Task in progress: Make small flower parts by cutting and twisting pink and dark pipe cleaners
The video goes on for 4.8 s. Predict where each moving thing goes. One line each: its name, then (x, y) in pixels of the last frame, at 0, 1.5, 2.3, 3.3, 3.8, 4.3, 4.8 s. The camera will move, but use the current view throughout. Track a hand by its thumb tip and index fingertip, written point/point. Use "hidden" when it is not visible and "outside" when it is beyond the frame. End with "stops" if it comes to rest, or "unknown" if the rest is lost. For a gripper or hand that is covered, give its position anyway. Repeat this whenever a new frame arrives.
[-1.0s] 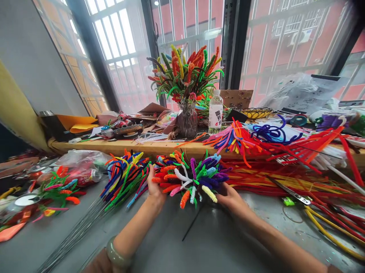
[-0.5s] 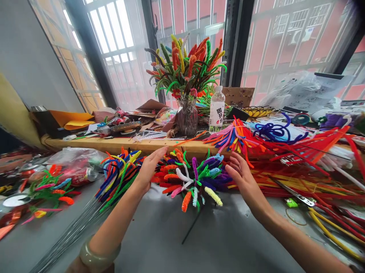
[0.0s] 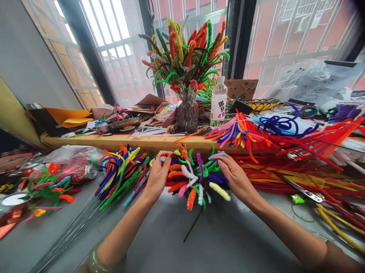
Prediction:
right hand: (218, 162)/(209, 160) (179, 175)/(172, 162) (184, 165)/(180, 145) (196, 149)/(187, 141) (266, 176)/(256, 176) (337, 235)/(311, 211) (347, 220)/(332, 218)

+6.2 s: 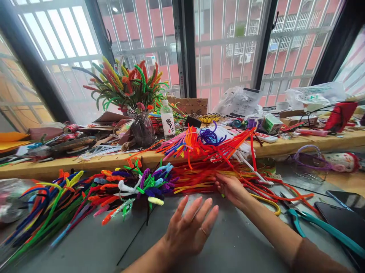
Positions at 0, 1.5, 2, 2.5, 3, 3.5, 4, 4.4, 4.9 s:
pink pipe cleaner: hidden hidden (182, 146) (190, 165) (201, 237) (225, 227) (228, 239) (226, 246) (225, 248)
right hand: (214, 175)/(213, 177) (189, 158)/(187, 154) (190, 157)/(188, 154) (206, 184)/(198, 181) outside (214, 191)/(213, 189) (214, 201)/(213, 203) (213, 206)/(212, 210) (211, 211)/(209, 214)

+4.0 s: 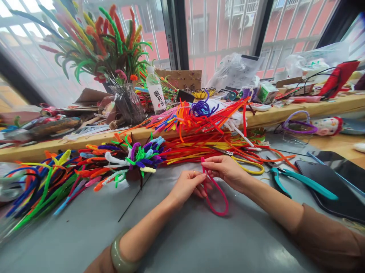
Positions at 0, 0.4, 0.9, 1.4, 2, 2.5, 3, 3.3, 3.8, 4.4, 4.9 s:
pink pipe cleaner: (214, 193) (213, 198) (211, 199) (209, 202) (214, 202) (197, 163) (190, 190) (210, 180) (202, 168) (188, 157) (184, 153)
red and yellow handled scissors: (242, 161) (242, 161) (242, 161) (242, 161) (242, 161) (242, 161) (242, 161) (242, 161) (241, 159) (238, 161) (225, 182)
left hand: (211, 173)/(210, 182) (202, 167)/(202, 164) (200, 168)/(201, 165) (201, 167)/(202, 165) (201, 167)/(201, 168) (184, 160)/(181, 160) (210, 181)/(213, 180) (206, 183)/(207, 191) (201, 174)/(201, 184) (186, 161)/(190, 169) (183, 159)/(187, 168)
right hand: (203, 164)/(202, 167) (202, 168)/(201, 173) (200, 172)/(198, 175) (200, 172)/(202, 179) (201, 172)/(198, 180) (211, 165)/(214, 175) (213, 183)/(211, 190) (217, 176)/(221, 187) (244, 163)/(244, 160) (231, 152)/(235, 169) (219, 164)/(219, 199)

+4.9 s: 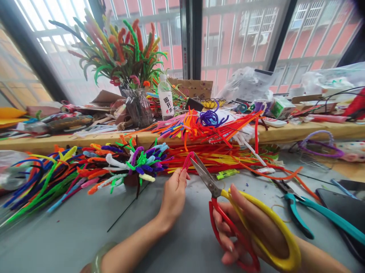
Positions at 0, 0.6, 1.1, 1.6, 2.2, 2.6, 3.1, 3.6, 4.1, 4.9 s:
pink pipe cleaner: (186, 164) (197, 171) (203, 173) (197, 191) (208, 187) (205, 187) (204, 198) (204, 199) (214, 187) (215, 185)
short pink pipe cleaner piece: hidden hidden hidden hidden hidden (225, 197) (245, 230) (217, 206) (218, 194) (219, 188)
red and yellow handled scissors: (231, 209) (239, 205) (243, 205) (248, 180) (255, 185) stops
left hand: (185, 171)/(188, 181) (196, 179)/(198, 190) (201, 182)/(204, 193) (204, 188)/(203, 191) (206, 191)/(204, 197) (198, 192)/(198, 196) (198, 187)/(199, 191) (216, 209)/(209, 197) (203, 190)/(203, 192) (205, 189)/(204, 191)
right hand: (226, 183)/(223, 226) (229, 179)/(226, 219) (228, 177)/(236, 212) (243, 178)/(250, 177) (219, 174)/(217, 178) (236, 164)/(233, 169) (220, 181)/(219, 187) (214, 184)/(213, 183) (269, 143)/(261, 145) (278, 137)/(279, 136)

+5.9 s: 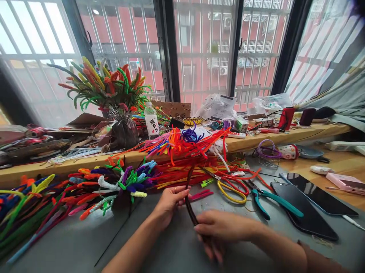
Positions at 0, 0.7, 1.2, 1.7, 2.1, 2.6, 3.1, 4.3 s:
dark brown pipe cleaner: (189, 202) (213, 180) (206, 190) (193, 204) (195, 211) (206, 212) (191, 214) (201, 212)
dark brown pipe cleaner: (191, 209) (226, 191) stops
left hand: (192, 192)/(193, 189) (184, 185)/(188, 184) (189, 187)/(192, 195) (194, 189)/(200, 190) (180, 183)/(178, 179) (183, 183)/(183, 185) unknown
right hand: (192, 233)/(199, 242) (242, 175)/(243, 179) (237, 168)/(231, 166) (211, 238)/(202, 245) (227, 250)/(221, 253) (221, 217)/(219, 220) outside (189, 194)/(194, 205)

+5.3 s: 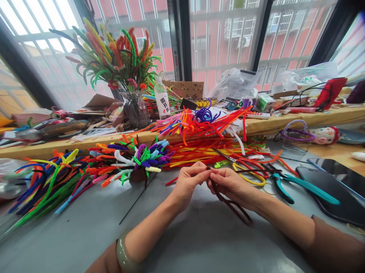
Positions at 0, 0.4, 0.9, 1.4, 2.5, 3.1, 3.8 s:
red and yellow handled scissors: (244, 169) (244, 169) (244, 169) (244, 169) (232, 164) (229, 179) (232, 173)
dark brown pipe cleaner: (229, 203) (207, 172) (201, 171) (211, 181) (190, 167) (189, 167) (200, 168)
left hand: (211, 171)/(212, 183) (194, 156)/(199, 157) (186, 151)/(186, 144) (208, 186)/(209, 188) (194, 161)/(195, 169) (193, 159)/(195, 168) (203, 167)/(206, 176)
right hand: (209, 175)/(207, 183) (207, 171)/(209, 183) (211, 177)/(218, 187) (220, 180)/(225, 191) (221, 163)/(228, 166) (220, 164)/(226, 192) (222, 155)/(230, 180)

